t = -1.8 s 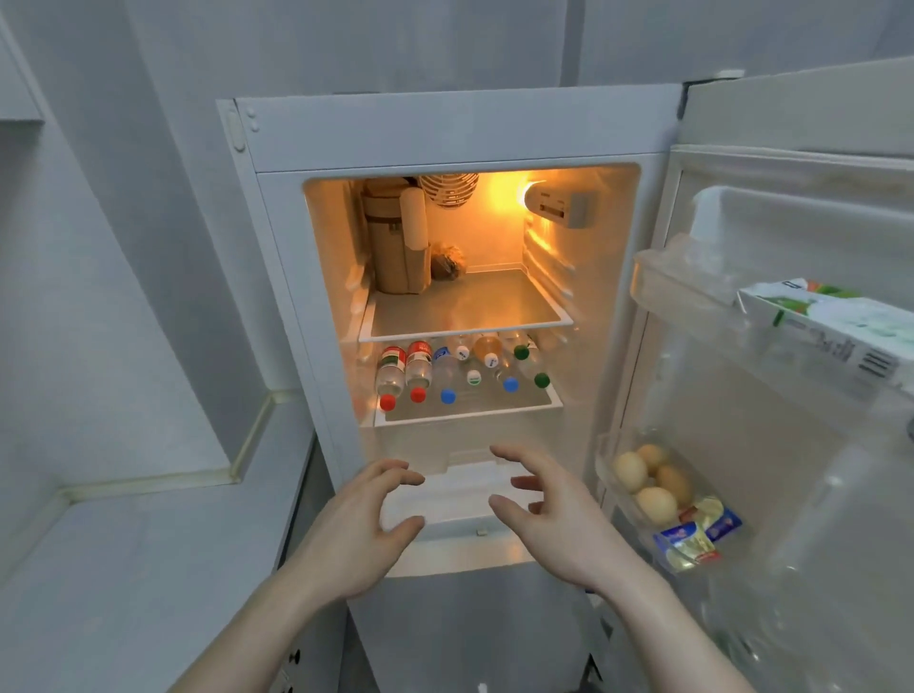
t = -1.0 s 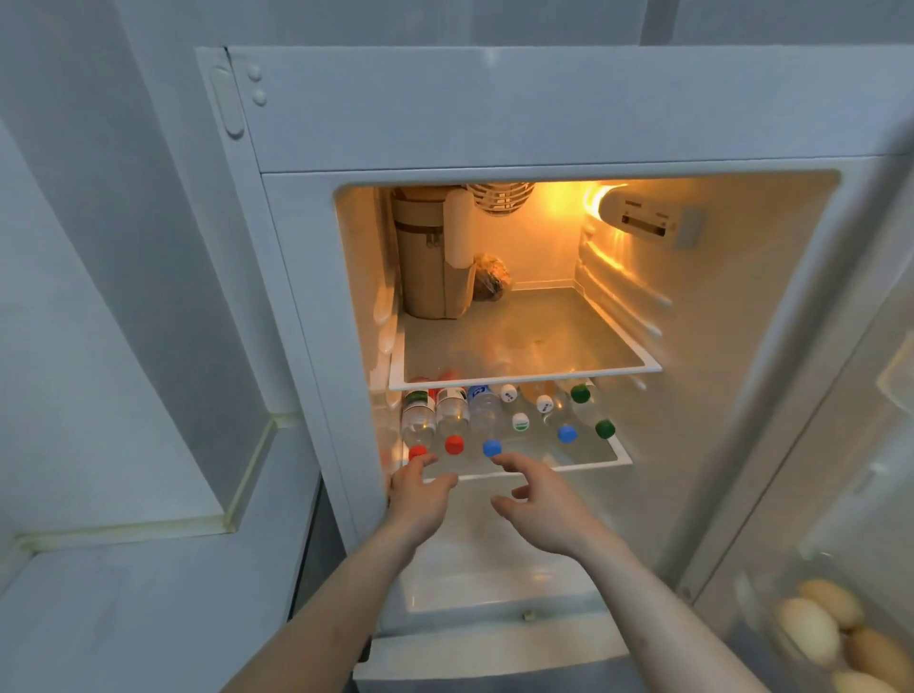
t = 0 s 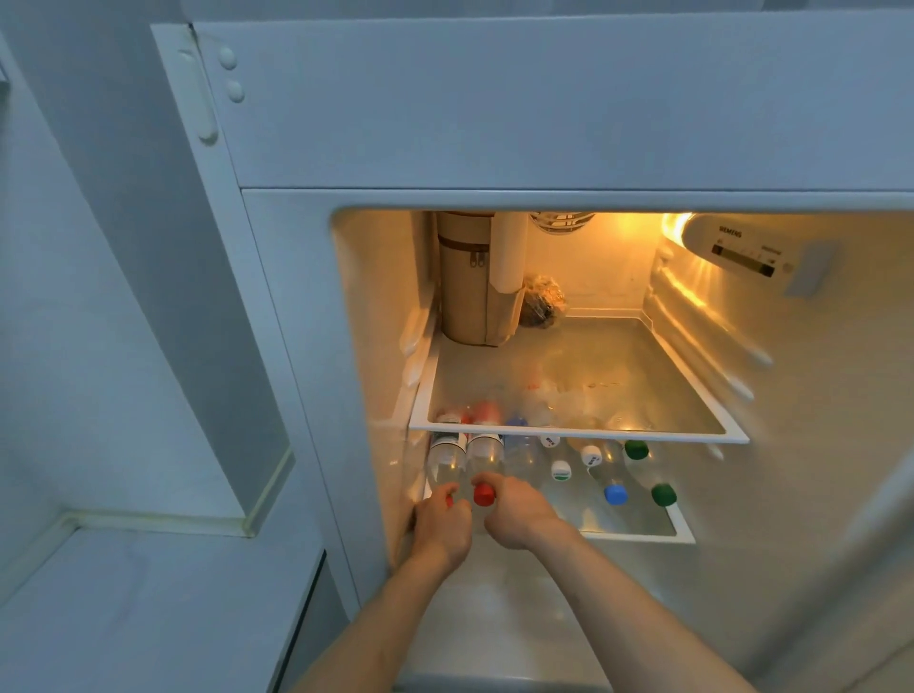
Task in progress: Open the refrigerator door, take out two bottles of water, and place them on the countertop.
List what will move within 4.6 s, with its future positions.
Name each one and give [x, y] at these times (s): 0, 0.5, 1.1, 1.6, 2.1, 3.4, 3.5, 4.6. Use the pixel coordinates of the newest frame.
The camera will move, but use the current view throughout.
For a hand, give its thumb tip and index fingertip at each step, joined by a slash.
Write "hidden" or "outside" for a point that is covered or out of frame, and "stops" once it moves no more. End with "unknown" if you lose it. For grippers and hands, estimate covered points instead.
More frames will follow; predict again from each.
red-capped water bottle with red and white label: [447, 457] [447, 493] [429, 558] outside outside hidden hidden hidden
red-capped water bottle with dark picture label: [486, 451] [488, 482] [495, 532] outside outside hidden hidden hidden
left hand: [459, 504]/[467, 486] [454, 598]/[468, 545] [432, 644]/[433, 625] outside outside unknown
right hand: [496, 514]/[474, 481] [509, 564]/[483, 538] [497, 591]/[506, 583] [436, 692]/[455, 685] outside unknown

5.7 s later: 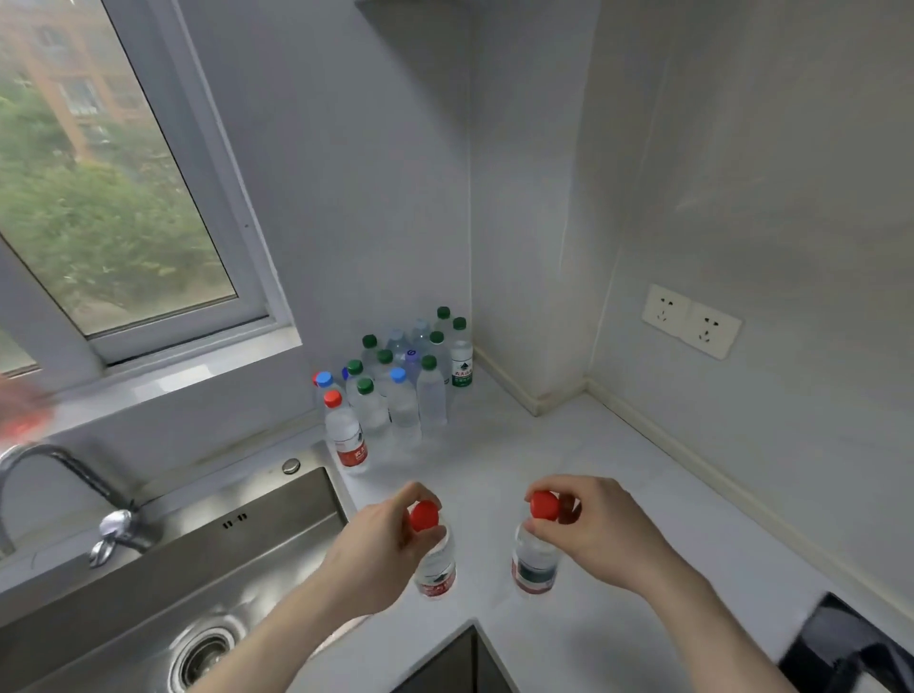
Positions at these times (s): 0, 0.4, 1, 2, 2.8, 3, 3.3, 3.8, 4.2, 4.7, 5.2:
red-capped water bottle with red and white label: [434, 557] [421, 500] [464, 437] [461, 393] [455, 387] [454, 383] [446, 377] [446, 377] [446, 377] [446, 377] hidden
red-capped water bottle with dark picture label: [537, 550] [490, 494] [503, 422] [486, 378] [476, 372] [476, 371] [470, 370] [470, 370] [470, 370] [470, 370] hidden
left hand: [438, 522]/[430, 509] [428, 465]/[422, 453] [469, 399]/[465, 391] [459, 349]/[453, 343] [440, 346]/[445, 341] [440, 345]/[448, 339] [435, 363]/[447, 348] [379, 432]/[390, 410] [427, 487]/[448, 461] [592, 645]/[637, 629] unknown
right hand: [524, 520]/[526, 501] [481, 462]/[484, 449] [494, 395]/[497, 385] [481, 348]/[482, 347] [476, 349]/[468, 334] [477, 359]/[474, 327] [474, 369]/[474, 334] [452, 443]/[457, 404] [501, 545]/[514, 495] outside unknown

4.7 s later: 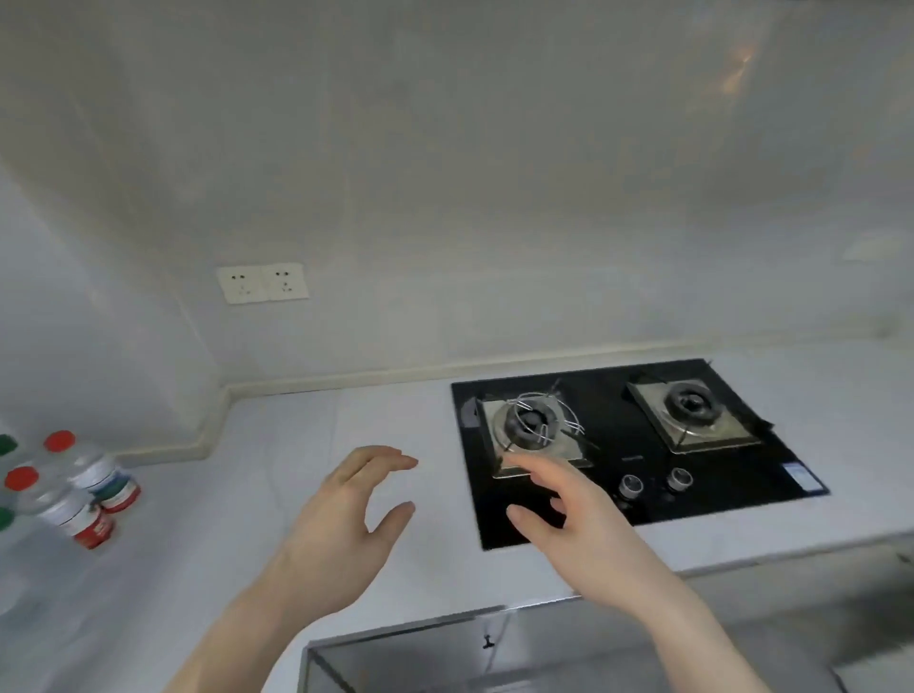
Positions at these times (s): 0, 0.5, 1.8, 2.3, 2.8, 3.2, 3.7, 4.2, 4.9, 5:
left hand: [400, 502]/[411, 464] [844, 555]/[865, 518] outside outside unknown
right hand: [505, 505]/[496, 451] outside outside outside unknown

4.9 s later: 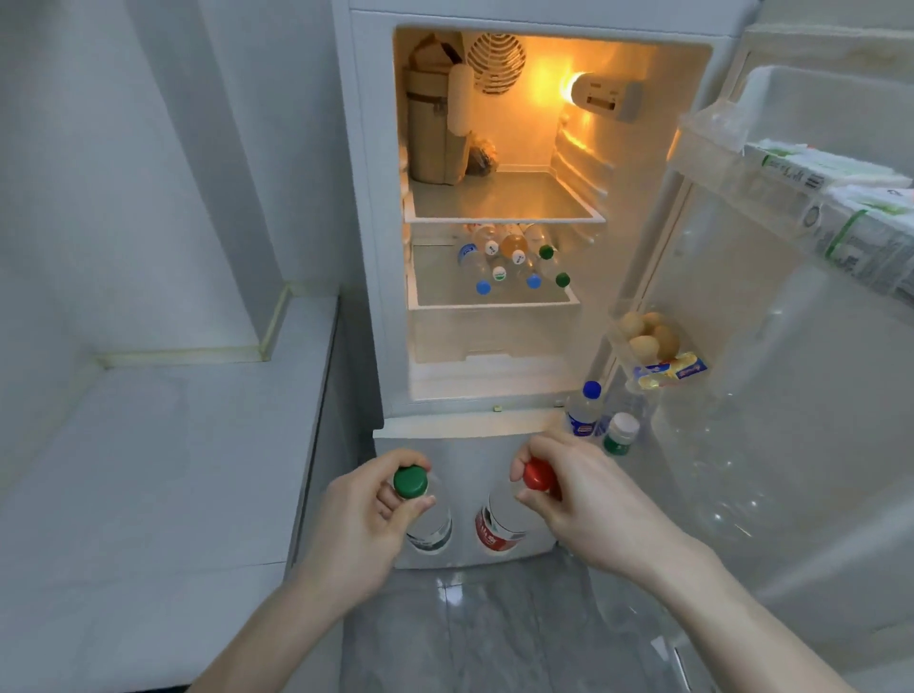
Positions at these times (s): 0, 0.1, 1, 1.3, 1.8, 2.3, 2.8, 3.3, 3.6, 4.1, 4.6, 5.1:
green-capped water bottle: [426, 514] [383, 532] outside hidden hidden hidden hidden hidden hidden hidden hidden hidden
red-capped water bottle with red and white label: [510, 513] [477, 520] outside outside hidden hidden hidden hidden hidden hidden hidden hidden
left hand: [430, 500]/[432, 478] [389, 513]/[389, 492] outside unknown
right hand: [519, 491]/[518, 479] [486, 495]/[483, 486] outside outside unknown

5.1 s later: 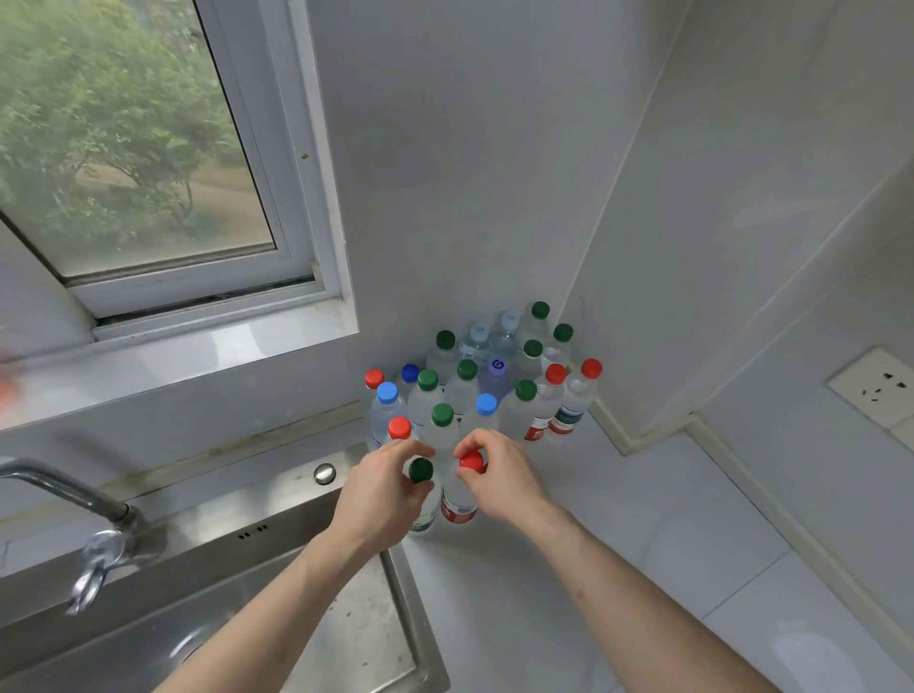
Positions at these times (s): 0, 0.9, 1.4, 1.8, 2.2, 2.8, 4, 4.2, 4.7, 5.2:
left hand: [430, 480]/[434, 453] [454, 531]/[474, 509] outside unknown
right hand: [459, 465]/[456, 454] [549, 551]/[549, 499] outside unknown

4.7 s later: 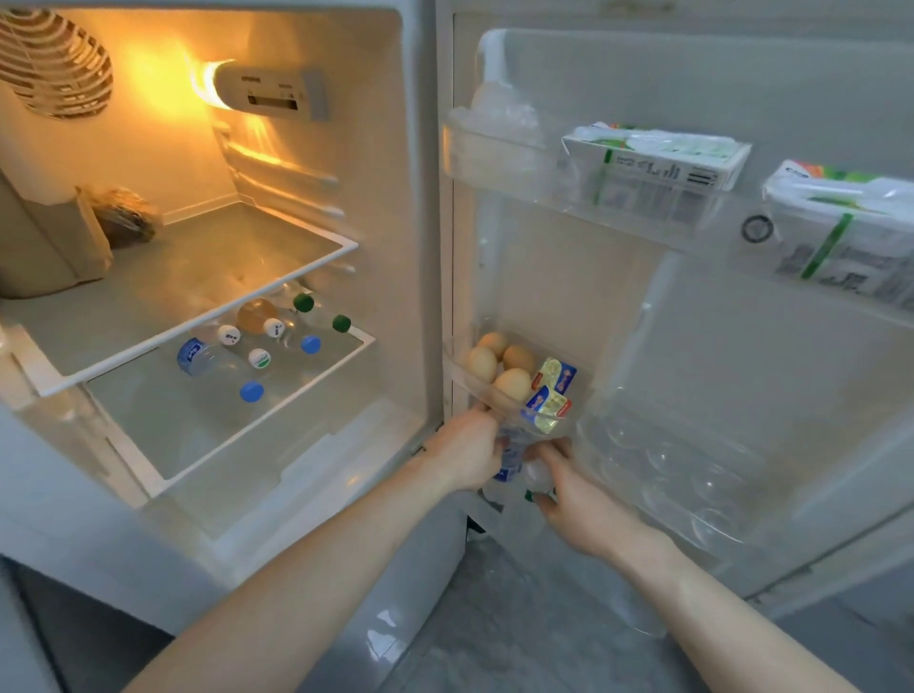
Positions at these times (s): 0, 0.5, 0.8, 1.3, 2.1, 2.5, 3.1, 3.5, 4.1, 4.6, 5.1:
white-capped water bottle with blue label: [507, 457] [508, 480] [502, 498] [503, 531] outside hidden hidden hidden hidden hidden hidden
white-capped bottle with green neck band: [530, 504] [547, 518] [556, 530] [556, 554] outside outside hidden hidden hidden hidden hidden
left hand: [496, 436]/[496, 432] [506, 475]/[514, 463] [500, 496]/[510, 484] [503, 529]/[511, 513] outside unknown
right hand: [541, 500]/[526, 458] [551, 517]/[544, 489] [560, 531]/[551, 508] [558, 560]/[547, 541] outside outside unknown

